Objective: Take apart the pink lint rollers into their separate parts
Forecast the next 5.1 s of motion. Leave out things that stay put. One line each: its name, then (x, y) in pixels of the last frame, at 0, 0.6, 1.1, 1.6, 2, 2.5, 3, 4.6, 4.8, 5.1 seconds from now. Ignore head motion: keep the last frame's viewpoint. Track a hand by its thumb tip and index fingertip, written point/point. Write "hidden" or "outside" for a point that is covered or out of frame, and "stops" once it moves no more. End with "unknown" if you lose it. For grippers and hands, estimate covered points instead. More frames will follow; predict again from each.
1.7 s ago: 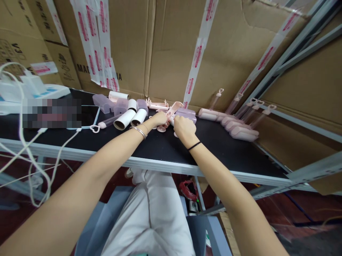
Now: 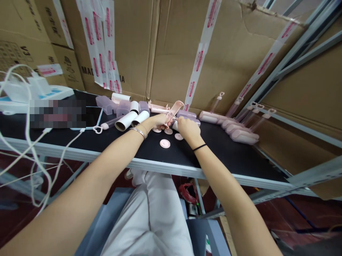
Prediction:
white lint roll: (176, 127) (176, 128) (173, 128) (198, 132) (197, 130) stops
left hand: (173, 118)/(171, 122) (171, 118)/(169, 122) (171, 117)/(170, 124) (169, 112)/(170, 121) (172, 116)/(170, 122) (169, 115)/(168, 122) (171, 116)/(170, 122) (172, 117)/(169, 124) (171, 115)/(171, 123) (171, 121)/(171, 123)

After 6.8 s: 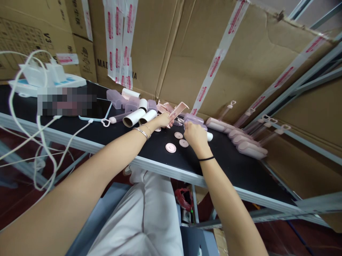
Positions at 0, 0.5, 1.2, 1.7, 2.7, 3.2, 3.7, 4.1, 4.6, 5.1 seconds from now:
pink roller frame: (178, 110) (177, 109) (176, 109) (177, 110) (178, 112) (177, 112) (176, 111) (176, 111) (178, 110) (185, 100)
small screwdriver: (181, 121) (181, 120) (180, 119) (180, 121) (180, 123) (179, 122) (178, 123) (180, 123) (181, 123) (193, 113)
left hand: (178, 115)/(173, 123) (177, 114)/(174, 123) (175, 115)/(173, 123) (176, 116)/(173, 124) (175, 120)/(172, 126) (175, 121)/(171, 126) (175, 120)/(172, 125) (176, 118)/(172, 125) (179, 121)/(174, 123) (183, 107)/(180, 111)
right hand: (186, 124)/(188, 128) (184, 124)/(187, 126) (183, 125)/(186, 126) (183, 125)/(186, 128) (183, 127)/(185, 130) (182, 127)/(184, 130) (180, 128)/(182, 131) (183, 126)/(186, 127) (185, 126)/(188, 127) (193, 119)/(194, 122)

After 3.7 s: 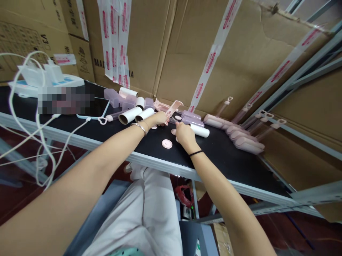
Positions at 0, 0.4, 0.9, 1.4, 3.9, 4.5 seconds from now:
pink roller frame: (173, 109) (171, 108) (171, 107) (177, 95) (173, 120) (179, 120)
small screwdriver: (175, 120) (177, 120) (178, 120) (188, 110) hidden hidden
left hand: (171, 117)/(169, 123) (173, 115)/(168, 122) (175, 118)/(170, 120) (179, 104)/(175, 108) (171, 115)/(174, 115) (179, 119)/(176, 114)
right hand: (177, 125)/(179, 128) (180, 123)/(183, 124) (182, 123)/(185, 124) (188, 116)/(190, 118) (181, 122)/(180, 128) (184, 123)/(181, 123)

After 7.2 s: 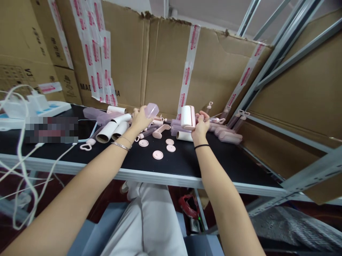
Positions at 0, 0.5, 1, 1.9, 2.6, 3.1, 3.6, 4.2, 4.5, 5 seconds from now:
small screwdriver: hidden (191, 109) (183, 115) (193, 117) (192, 122) (193, 120) (186, 114) (184, 114) hidden hidden
pink roller frame with heart-loop handle: (192, 117) (168, 123) (158, 102) (175, 114) (165, 116) (172, 114) (167, 111) (144, 117) stops
translucent purple roller cover: (151, 110) (137, 125) stops
white lint roll: (186, 117) (164, 125) (160, 109) (181, 119) (178, 123) (177, 120) (175, 122) (175, 124) (176, 122) (172, 117)
left hand: (153, 118)/(147, 108) (165, 115)/(162, 110) (153, 105)/(150, 100) (176, 128)/(172, 123) (164, 115)/(166, 126) (163, 116)/(166, 118) (158, 113)/(160, 113) (150, 106)/(152, 104) (155, 102)/(169, 109) (168, 120)/(170, 119)
right hand: (202, 114)/(201, 112) (181, 112)/(178, 109) (174, 113)/(174, 115) (180, 112)/(181, 119) (180, 115)/(177, 122) (180, 113)/(177, 121) (173, 115)/(174, 120) (173, 118)/(176, 121) (173, 115)/(175, 119) (178, 111)/(177, 117)

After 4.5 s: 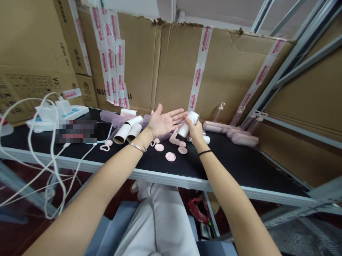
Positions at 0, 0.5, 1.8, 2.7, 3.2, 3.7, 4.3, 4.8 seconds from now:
small screwdriver: hidden hidden (176, 123) (182, 119) (181, 122) (182, 123) (185, 128) (183, 126)
white lint roll: (188, 124) (184, 119) (161, 114) (166, 116) (170, 122) (171, 124) (178, 128) (172, 126)
left hand: (170, 105)/(182, 111) (181, 122)/(183, 122) (161, 106)/(167, 114) (173, 121)/(167, 112) (173, 126)/(175, 116) (174, 130)/(175, 117) (179, 133)/(181, 119) (172, 131)/(173, 121)
right hand: (186, 117)/(188, 120) (192, 113)/(190, 119) (179, 124)/(178, 129) (184, 122)/(184, 125) (185, 124)/(181, 123) (185, 125)/(182, 123) (186, 128)/(184, 130) (185, 127)/(182, 127)

